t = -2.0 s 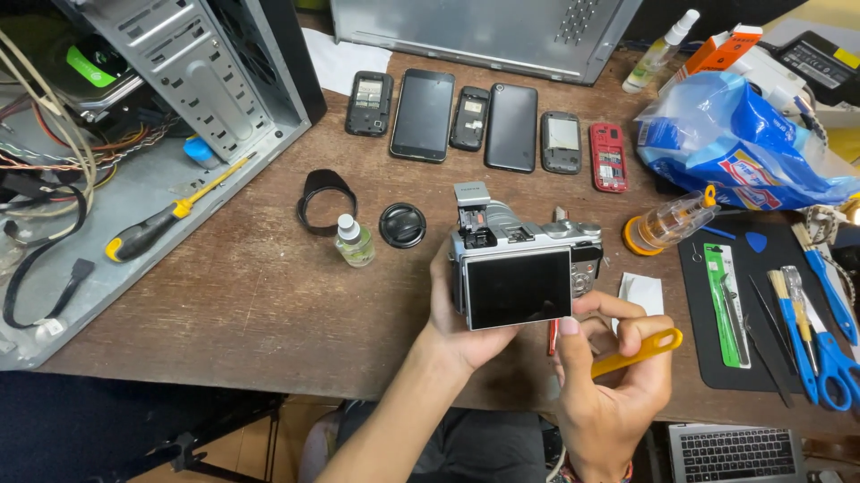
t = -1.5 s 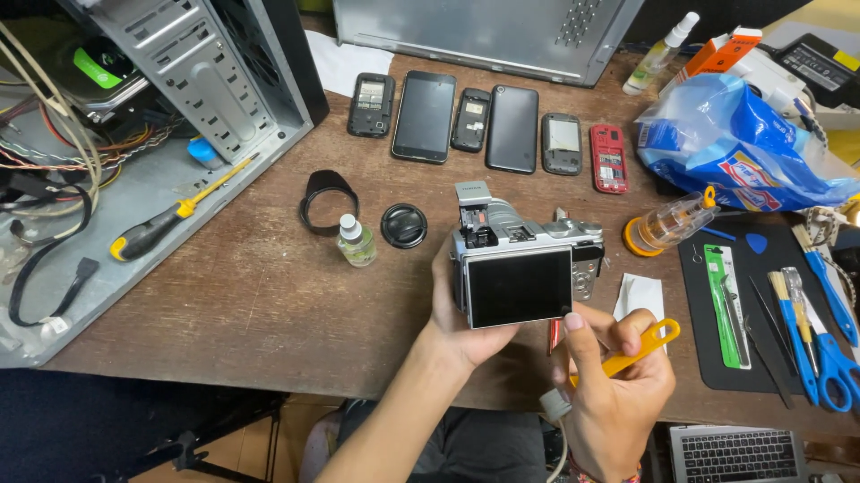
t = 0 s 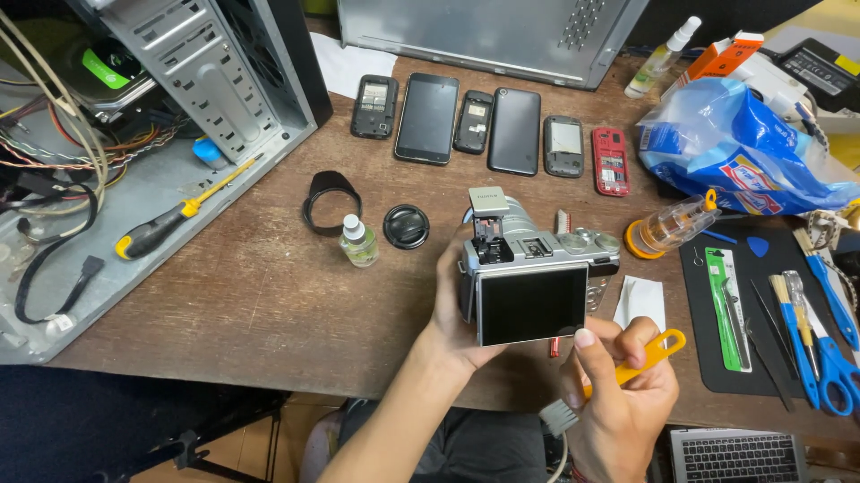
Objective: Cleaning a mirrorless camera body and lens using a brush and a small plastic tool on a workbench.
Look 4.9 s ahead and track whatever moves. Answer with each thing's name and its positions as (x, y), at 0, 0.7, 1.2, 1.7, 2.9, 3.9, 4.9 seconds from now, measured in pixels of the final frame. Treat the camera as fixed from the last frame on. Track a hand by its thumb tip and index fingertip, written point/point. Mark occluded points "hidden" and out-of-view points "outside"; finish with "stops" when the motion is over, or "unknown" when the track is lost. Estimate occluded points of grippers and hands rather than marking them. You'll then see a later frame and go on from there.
yellow-handled cleaning brush: (621, 374) (602, 343) (602, 351) (595, 371) (659, 348) (624, 341) (548, 363)
left hand: (471, 225)/(536, 237) (474, 238)/(514, 241) (473, 231)/(518, 243) (449, 230)/(501, 235) (470, 236)/(510, 244) (490, 238)/(531, 253) (488, 238)/(511, 239)
right hand: (586, 331)/(630, 367) (489, 316)/(594, 293) (490, 318)/(599, 334) (491, 339)/(599, 358) (738, 384)/(695, 361) (685, 347)/(645, 338) (590, 444)/(565, 408)

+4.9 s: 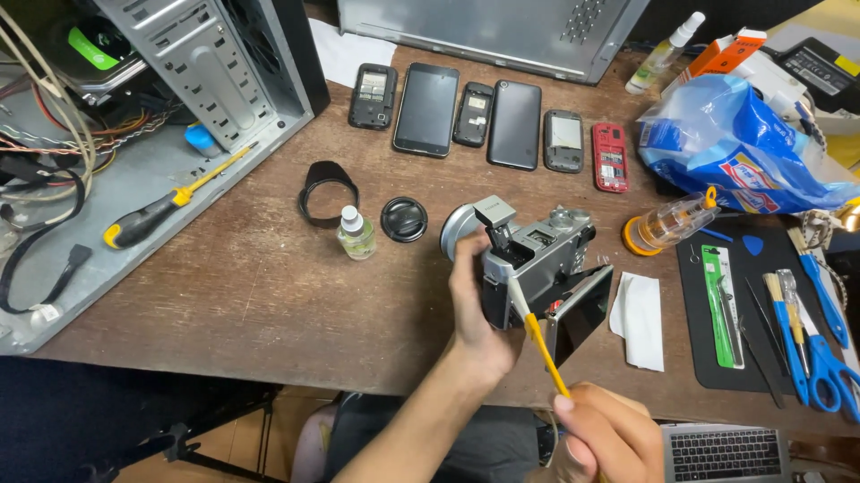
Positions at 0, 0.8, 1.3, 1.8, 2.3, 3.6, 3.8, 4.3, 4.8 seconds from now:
silver mirrorless camera: (531, 268) (516, 260) (512, 251) (511, 246) (505, 265) (500, 269) (506, 271) (519, 277) (521, 277)
yellow-handled cleaning brush: (547, 360) (552, 383) (565, 389) (566, 388) (674, 334) (689, 351) (625, 329) (639, 332) (638, 337)
left hand: (488, 233)/(511, 235) (466, 222)/(509, 232) (451, 218)/(520, 221) (451, 218)/(518, 216) (443, 235)/(529, 227) (430, 227)/(478, 231) (427, 222)/(476, 227) (462, 230)/(533, 239) (459, 240)/(532, 249)
right hand: (589, 441)/(563, 405) (593, 447)/(563, 429) (617, 445)/(571, 416) (608, 416)/(571, 398) (731, 367)/(696, 330) (757, 401)/(706, 361) (659, 363)/(633, 333) (687, 372)/(649, 335) (692, 376)/(650, 341)

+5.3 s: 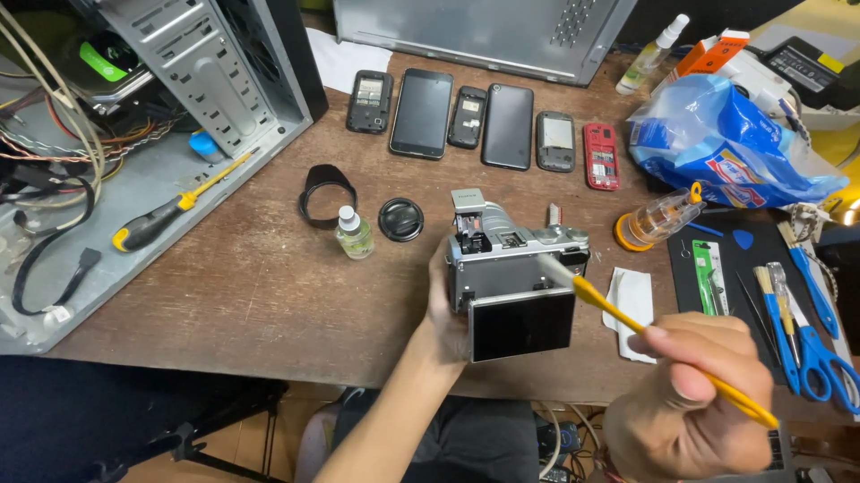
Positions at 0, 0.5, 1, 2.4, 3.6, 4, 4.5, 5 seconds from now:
silver mirrorless camera: (513, 267) (510, 269) (503, 256) (488, 251) (504, 266) (512, 267) (542, 276) (552, 286)
yellow-handled cleaning brush: (645, 333) (621, 329) (625, 308) (607, 311) (601, 250) (599, 244) (579, 234) (630, 265)
left hand: (456, 229)/(518, 246) (452, 229)/(507, 247) (452, 217)/(500, 232) (482, 205)/(521, 210) (498, 211)/(498, 219) (508, 212)/(498, 217) (540, 292)/(521, 213) (535, 336)/(538, 244)
right hand: (692, 374)/(661, 340) (657, 367)/(625, 336) (664, 338)/(631, 306) (647, 314)/(612, 297) (524, 285)/(583, 244) (533, 290)/(591, 237) (587, 302)/(568, 231) (614, 310)/(550, 226)

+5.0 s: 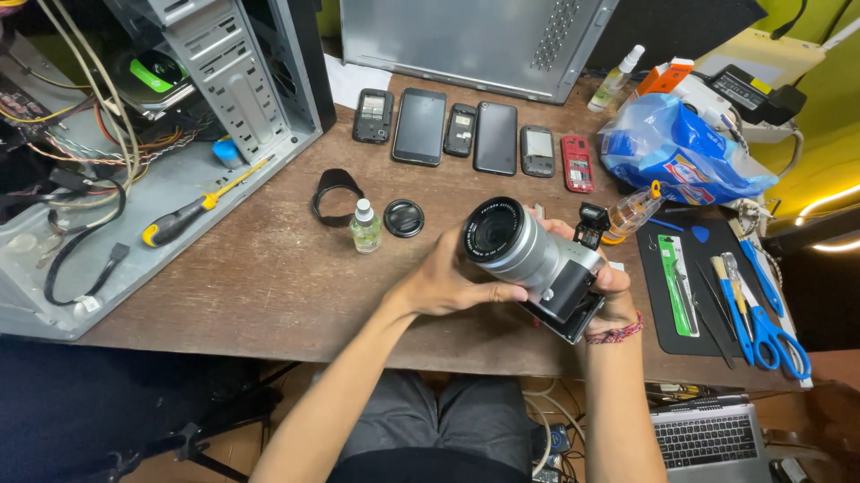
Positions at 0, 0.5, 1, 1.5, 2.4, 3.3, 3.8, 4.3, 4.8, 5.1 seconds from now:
silver mirrorless camera: (542, 259) (521, 246) (515, 232) (509, 232) (510, 232) (513, 233) (513, 234) (518, 245) (514, 239) (514, 236)
yellow-handled cleaning brush: (605, 240) (640, 218) (604, 292) (580, 273) (602, 298) (689, 290) (609, 240) (610, 245) (667, 271) (628, 296)
left hand: (530, 297)/(530, 222) (513, 285)/(501, 206) (521, 272)/(494, 196) (516, 270)/(488, 198) (516, 269)/(488, 202) (516, 268)/(488, 206) (517, 272)/(492, 209) (507, 286)/(506, 215) (506, 281)/(495, 212) (508, 279)/(490, 208)
right hand: (593, 275)/(538, 213) (600, 234)/(633, 229) (633, 307)/(621, 299) (572, 275)/(592, 268) (654, 295)/(612, 294) (648, 268)/(655, 305) (528, 276)/(600, 248) (535, 280)/(609, 248) (699, 272)/(676, 267) (711, 312)/(655, 289)

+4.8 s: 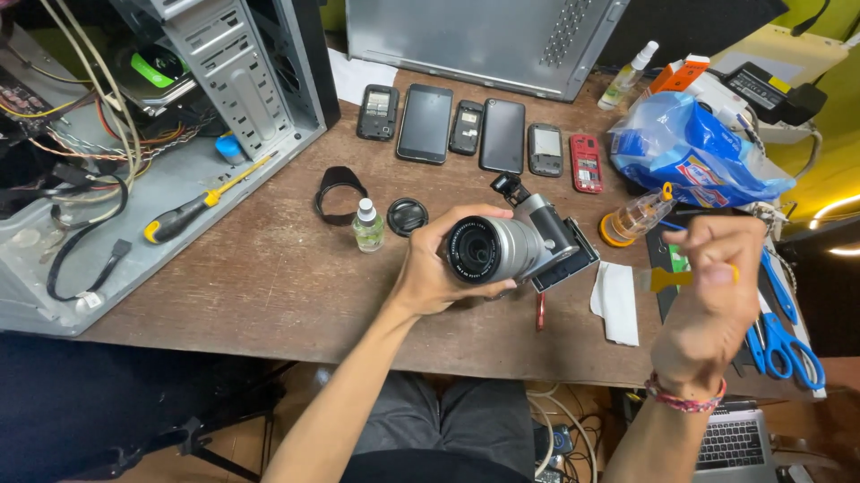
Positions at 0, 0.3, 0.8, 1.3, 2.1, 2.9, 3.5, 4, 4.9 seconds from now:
silver mirrorless camera: (520, 243) (519, 240) (514, 238) (515, 236) (513, 238) (516, 238) (515, 237) (511, 237) (495, 239)
yellow-handled cleaning brush: (679, 279) (637, 304) (613, 279) (588, 278) (572, 284) (572, 287) (540, 297) (526, 318) (564, 329)
left hand: (511, 286)/(500, 215) (513, 283)/(495, 210) (513, 279)/(490, 211) (518, 267)/(482, 205) (520, 263)/(477, 223) (519, 252)/(478, 230) (515, 244)/(481, 227) (507, 241)/(480, 229) (476, 227)/(469, 237)
right hand: (712, 281)/(688, 275) (725, 324)/(665, 297) (673, 300)/(625, 280) (631, 306)/(600, 283) (607, 304)/(580, 288) (605, 303)/(577, 289) (556, 328)/(542, 305) (546, 343)/(529, 328) (595, 388)/(577, 351)

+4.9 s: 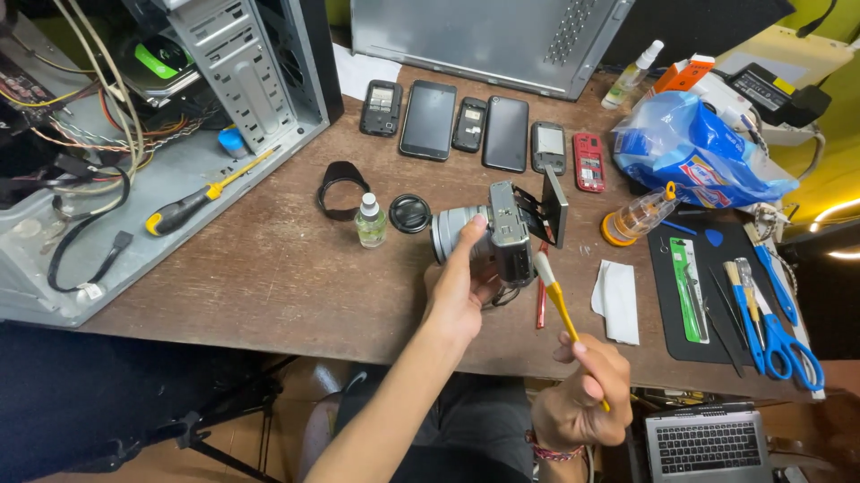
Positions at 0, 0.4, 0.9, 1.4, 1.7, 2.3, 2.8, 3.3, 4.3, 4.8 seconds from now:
silver mirrorless camera: (500, 236) (501, 238) (507, 239) (503, 243) (502, 243) (501, 245) (515, 246) (532, 252) (518, 239) (514, 238)
yellow-handled cleaning brush: (568, 326) (570, 325) (582, 343) (607, 333) (606, 317) (587, 299) (628, 315) (661, 321) (591, 304) (585, 300)
left hand: (481, 223)/(473, 234) (483, 225)/(472, 238) (488, 226)/(476, 239) (482, 226)/(486, 245) (484, 225)/(497, 249) (485, 228)/(497, 248) (499, 240)/(488, 238) (520, 262)/(467, 245) (512, 261)/(478, 230) (506, 259)/(477, 227)
right hand: (599, 385)/(581, 349) (598, 379)/(575, 342) (631, 372)/(592, 359) (666, 368)/(627, 346) (618, 329)/(628, 323) (596, 310)/(599, 304) (647, 331)/(650, 325) (679, 325)/(673, 327) (543, 285)/(557, 281) (541, 284)/(549, 290)

